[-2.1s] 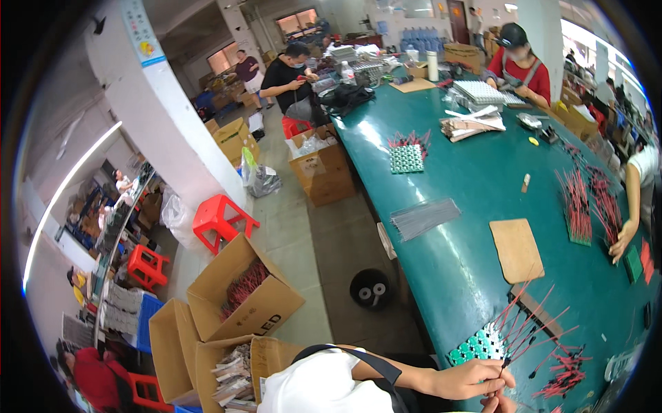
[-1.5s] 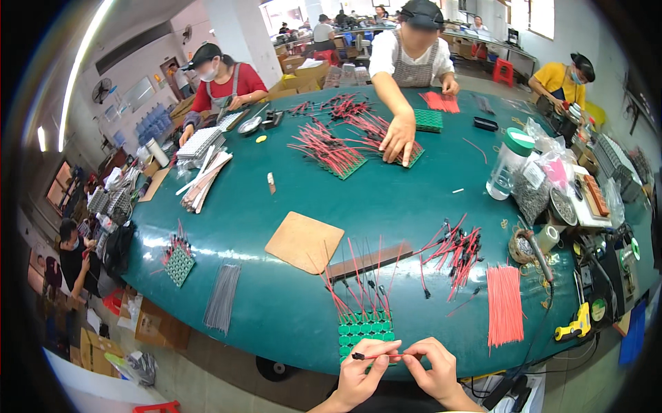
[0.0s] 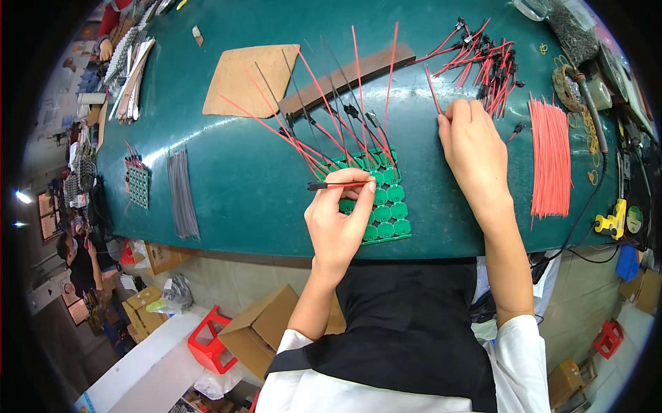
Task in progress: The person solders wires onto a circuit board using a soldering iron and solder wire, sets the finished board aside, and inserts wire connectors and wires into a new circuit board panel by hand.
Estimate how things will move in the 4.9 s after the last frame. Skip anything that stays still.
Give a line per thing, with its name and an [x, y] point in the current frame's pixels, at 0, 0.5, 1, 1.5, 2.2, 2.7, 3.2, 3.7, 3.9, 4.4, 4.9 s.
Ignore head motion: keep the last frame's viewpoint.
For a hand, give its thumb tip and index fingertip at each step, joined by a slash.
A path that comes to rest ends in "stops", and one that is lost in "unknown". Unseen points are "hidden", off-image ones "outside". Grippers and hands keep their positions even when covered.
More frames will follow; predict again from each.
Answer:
red-black lead with black plug: [337, 186] [342, 187] [351, 186] hidden hidden hidden hidden hidden hidden hidden hidden
red-black lead with black plug: [433, 93] [447, 112] [467, 129] [447, 212] [319, 189] [323, 187] [322, 187] [327, 192] [331, 182] hidden hidden
red-black lead with black plug: [513, 135] [513, 135] [513, 135] [513, 135] [462, 160] [481, 155] [474, 157] [474, 159] [469, 164] [398, 217] [357, 196]
left hand: [371, 185]/[363, 176] [369, 185]/[364, 176] [374, 185]/[369, 178] [385, 194]/[379, 183] [353, 188]/[342, 175] [355, 187]/[345, 176] [354, 188]/[344, 179] [355, 188]/[347, 182] [361, 187]/[351, 179] [395, 221]/[392, 213] [373, 208]/[369, 200]
right hand: [442, 120]/[458, 117] [455, 138]/[466, 140] [478, 160]/[486, 162] [463, 234]/[473, 240] [477, 181]/[487, 182] [480, 182]/[487, 184] [474, 185]/[481, 187] [472, 187]/[481, 189] [468, 196]/[470, 198] [412, 227]/[417, 223] [439, 171]/[451, 172]

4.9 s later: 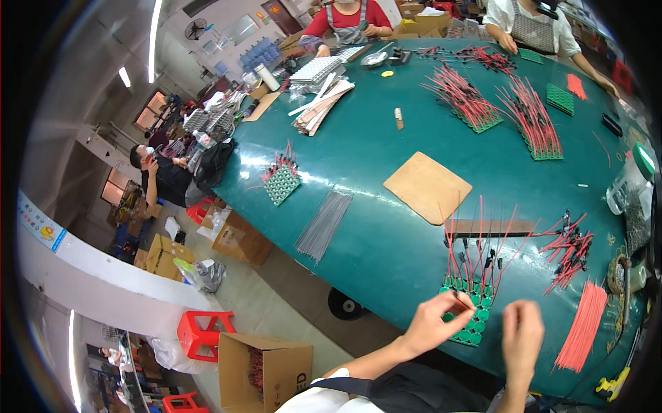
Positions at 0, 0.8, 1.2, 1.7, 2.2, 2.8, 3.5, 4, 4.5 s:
red-black lead with black plug: [461, 301] [439, 285] [440, 291] hidden hidden hidden hidden hidden hidden
red-black lead with black plug: hidden [556, 298] [560, 304] [499, 297] [413, 285] [420, 285] [419, 291] hidden hidden
left hand: [468, 313]/[468, 307] [448, 293]/[446, 288] [448, 293]/[445, 288] [450, 292]/[445, 278] [437, 296]/[435, 290] [439, 291]/[436, 286] [439, 291]/[435, 287] [440, 289]/[431, 277] [385, 256]/[382, 253]
right hand: [514, 308]/[520, 311] [542, 318]/[543, 322] [541, 318]/[556, 298] [497, 327]/[499, 323] [522, 305]/[539, 305] [544, 312]/[548, 316] [535, 313]/[539, 316] [577, 336]/[583, 338] [589, 335]/[592, 340]

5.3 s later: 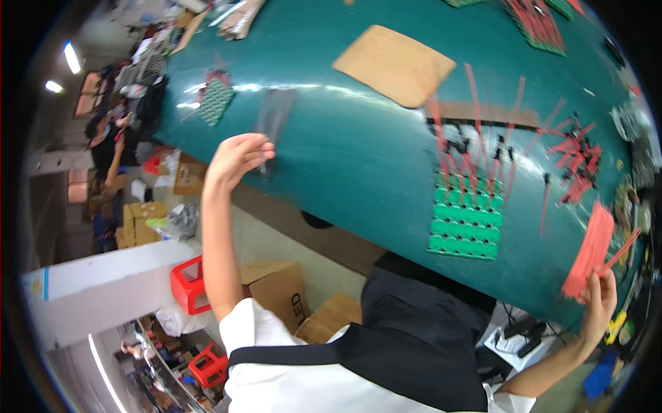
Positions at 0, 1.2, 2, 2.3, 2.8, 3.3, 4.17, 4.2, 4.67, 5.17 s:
small bunch of red wires: [620, 253] [508, 204] [516, 200] [511, 199] [498, 179] [525, 198] [540, 199] [540, 199] [540, 198] [528, 188]
small bunch of black wires: [268, 145] [377, 182] [446, 157] [407, 190] [387, 186] [461, 155] [411, 203] [412, 202] [473, 166] [421, 201]
left hand: [262, 137]/[268, 138] [418, 201]/[415, 190] [426, 200]/[427, 188] [433, 205]/[433, 195] [438, 203]/[436, 194] [439, 201]/[440, 194] [453, 204]/[451, 197] [453, 204]/[451, 197] [455, 203]/[456, 191] [468, 209]/[466, 199]
right hand: [596, 273]/[595, 272] [451, 206]/[459, 199] [464, 204]/[473, 198] [461, 202]/[471, 198] [456, 202]/[465, 194] [476, 203]/[485, 200] [487, 209]/[496, 202] [488, 209]/[497, 202] [490, 205]/[499, 199] [484, 206]/[493, 201]

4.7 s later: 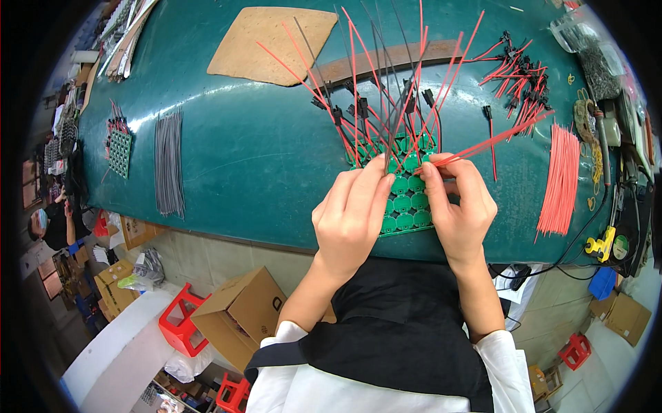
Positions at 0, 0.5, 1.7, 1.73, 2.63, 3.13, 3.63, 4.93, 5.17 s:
red-black lead with black plug: [491, 141] [491, 141] [491, 141] [491, 141] [491, 141] [492, 154] [400, 188] hidden hidden
red-black lead with black plug: hidden hidden hidden hidden hidden hidden hidden [482, 175] [407, 203]
small bunch of red wires: [488, 142] [470, 133] [487, 145] [487, 145] hidden hidden hidden hidden hidden
small bunch of black wires: [393, 126] [340, 188] [372, 179] [376, 170] [411, 140] hidden hidden hidden hidden
left hand: [383, 176]/[380, 162] [401, 179]/[394, 169] [419, 173]/[412, 168] [418, 173]/[412, 167] [424, 164]/[413, 123] [450, 210]/[449, 181] [426, 187]/[423, 175] [430, 190]/[422, 176] [442, 220]/[433, 198]
right hand: [427, 166]/[435, 157] [421, 168]/[429, 160] [440, 166]/[450, 156] [440, 166]/[450, 156] [546, 204]/[552, 195] [490, 195]/[503, 198] [508, 125]/[522, 133] [481, 211]/[479, 194] [448, 221]/[455, 210]

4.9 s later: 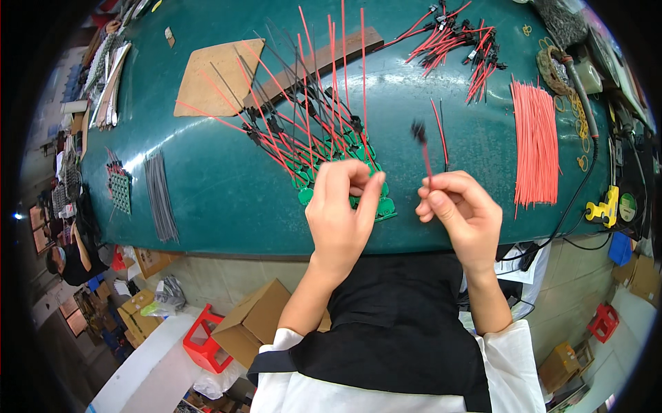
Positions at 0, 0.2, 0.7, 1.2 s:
red-black lead with black plug: [425, 156] [347, 200] [320, 190] [317, 190]
left hand: [378, 183]/[362, 170] [390, 211]/[374, 190] [348, 186]/[340, 178] [349, 187]/[339, 178]
right hand: [431, 195]/[427, 176] [397, 210]/[395, 199] [448, 166]/[464, 156] [450, 164]/[464, 155]

